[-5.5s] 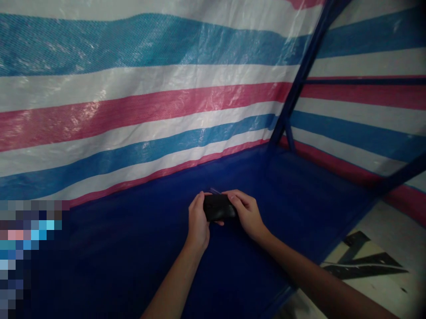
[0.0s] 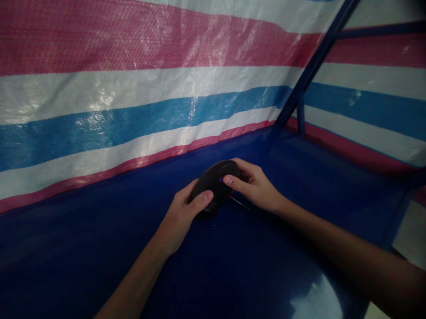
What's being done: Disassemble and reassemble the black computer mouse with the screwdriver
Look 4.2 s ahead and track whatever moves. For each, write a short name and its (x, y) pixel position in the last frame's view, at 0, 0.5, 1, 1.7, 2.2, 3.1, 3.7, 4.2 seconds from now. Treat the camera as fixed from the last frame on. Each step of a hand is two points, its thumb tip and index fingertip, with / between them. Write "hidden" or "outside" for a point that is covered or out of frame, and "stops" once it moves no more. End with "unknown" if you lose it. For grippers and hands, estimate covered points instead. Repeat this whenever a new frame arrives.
black computer mouse (body/base): (214, 184) (187, 192) (196, 197) (198, 203) (209, 216) (211, 218) (204, 220) (203, 240)
screwdriver with clear purple and red handle: (232, 198) (232, 198) (232, 198) (232, 198) hidden hidden hidden (230, 166)
left hand: (211, 190)/(215, 179) (190, 174)/(188, 172) (201, 181)/(197, 179) (204, 184)/(199, 167) (213, 192)/(214, 175) (217, 195)/(217, 176) (212, 189)/(213, 186) (217, 201)/(222, 204)
right hand: (221, 181)/(216, 175) (220, 226)/(216, 229) (223, 228)/(218, 232) (216, 220)/(217, 223) (223, 187)/(222, 189) (221, 184)/(225, 187) (220, 195)/(223, 190) (232, 164)/(225, 164)

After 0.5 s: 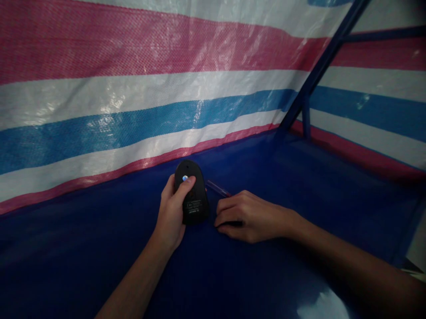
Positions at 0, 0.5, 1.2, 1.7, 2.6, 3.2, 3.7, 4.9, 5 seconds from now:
black computer mouse (body/base): (192, 194) (200, 199) (203, 205) (213, 219) (215, 221) (209, 222) (207, 243) (211, 247) (210, 247)
screwdriver with clear purple and red handle: (223, 191) (223, 191) (223, 191) hidden hidden hidden (235, 169) (234, 179) (231, 179)
left hand: (195, 176)/(193, 174) (206, 183)/(202, 181) (209, 186)/(204, 169) (218, 195)/(218, 177) (222, 197)/(222, 179) (216, 191)/(218, 188) (221, 204)/(226, 207) (228, 206)/(231, 203) (228, 205)/(231, 203)
right hand: (224, 229)/(220, 232) (228, 231)/(222, 236) (221, 223)/(222, 226) (227, 190)/(227, 191) (226, 186)/(229, 189) (224, 197)/(227, 193) (237, 167)/(230, 167) (218, 204)/(223, 204) (218, 205)/(221, 205)

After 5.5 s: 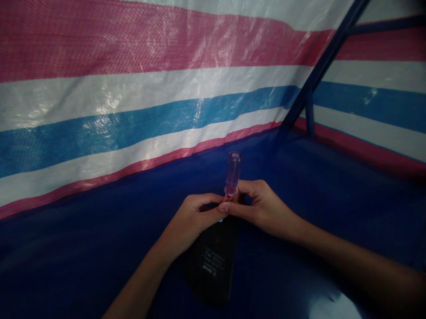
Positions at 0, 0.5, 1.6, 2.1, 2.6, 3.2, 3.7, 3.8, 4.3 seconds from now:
screwdriver with clear purple and red handle: (232, 181) (234, 178) (247, 190) (252, 177) (254, 188) (248, 185) (241, 183) (244, 181) (249, 173)
right hand: (220, 210)/(231, 210) (223, 205)/(234, 209) (225, 211)/(227, 213) (222, 203)/(238, 208) (223, 214)/(227, 211) (222, 215)/(235, 214) (225, 207)/(233, 210) (225, 205)/(237, 209) (226, 198)/(239, 203)

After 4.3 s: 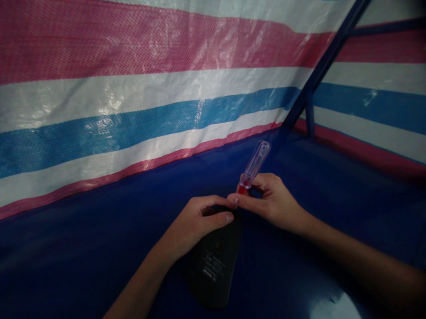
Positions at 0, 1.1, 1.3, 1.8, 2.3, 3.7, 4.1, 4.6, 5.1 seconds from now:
black computer mouse (body/base): (214, 256) (214, 254) (214, 255) (212, 243) (209, 200) (244, 238) (248, 250) (250, 247) (244, 250)
screwdriver with clear purple and red handle: (250, 174) (224, 183) (226, 191) (230, 195) stops
left hand: (234, 216)/(238, 207) (231, 209)/(237, 203) (230, 208)/(236, 204) (219, 194)/(224, 195) (207, 189)/(211, 194) (244, 267)/(226, 213) (243, 276)/(237, 225) (243, 274)/(238, 221) (246, 278)/(234, 208)
right hand: (227, 199)/(240, 203) (227, 194)/(243, 207) (234, 202)/(246, 212) (238, 219)/(212, 208) (225, 228)/(217, 201) (254, 273)/(245, 214) (257, 289)/(243, 227) (260, 282)/(248, 228) (274, 262)/(263, 216)

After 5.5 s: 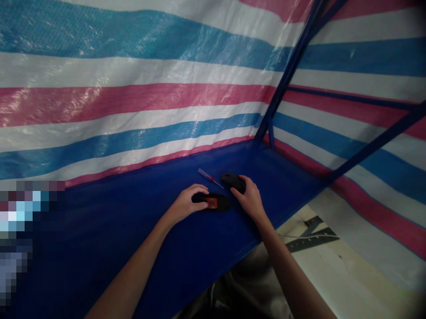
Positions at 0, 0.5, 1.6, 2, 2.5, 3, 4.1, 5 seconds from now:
green and orange circuit board: (209, 202) (209, 202) (210, 198) (209, 170) (199, 178) (211, 172) stops
left hand: (208, 203)/(209, 195) (207, 204)/(207, 198) (206, 199)/(205, 187) (194, 179)/(196, 173) (201, 182)/(202, 185) (196, 184)/(195, 180) (196, 189)/(195, 186) (204, 171)/(208, 172)
right hand: (234, 188)/(239, 177) (234, 187)/(236, 176) (218, 204)/(214, 198) (214, 176)/(213, 178) (202, 184)/(208, 186) (208, 175)/(214, 178) (211, 166)/(215, 172) (210, 166)/(210, 174)

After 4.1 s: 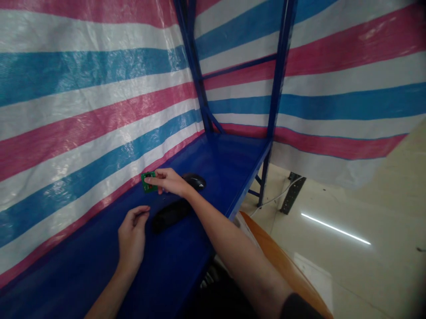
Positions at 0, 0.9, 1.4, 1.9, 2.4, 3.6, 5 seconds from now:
green and orange circuit board: (150, 182) (156, 184) (156, 183) (156, 181) (157, 180) (156, 182) (166, 211)
left hand: (148, 211)/(148, 208) (146, 189)/(153, 186) (157, 190)/(158, 187) (158, 189)/(158, 186) (157, 189)/(152, 184) (157, 190)/(156, 186) (165, 217)/(164, 207)
right hand: (143, 180)/(156, 184) (148, 180)/(155, 188) (151, 181)/(153, 179) (150, 186)/(150, 184) (156, 186)/(148, 171) (156, 178)/(159, 172) (158, 188)/(156, 189)

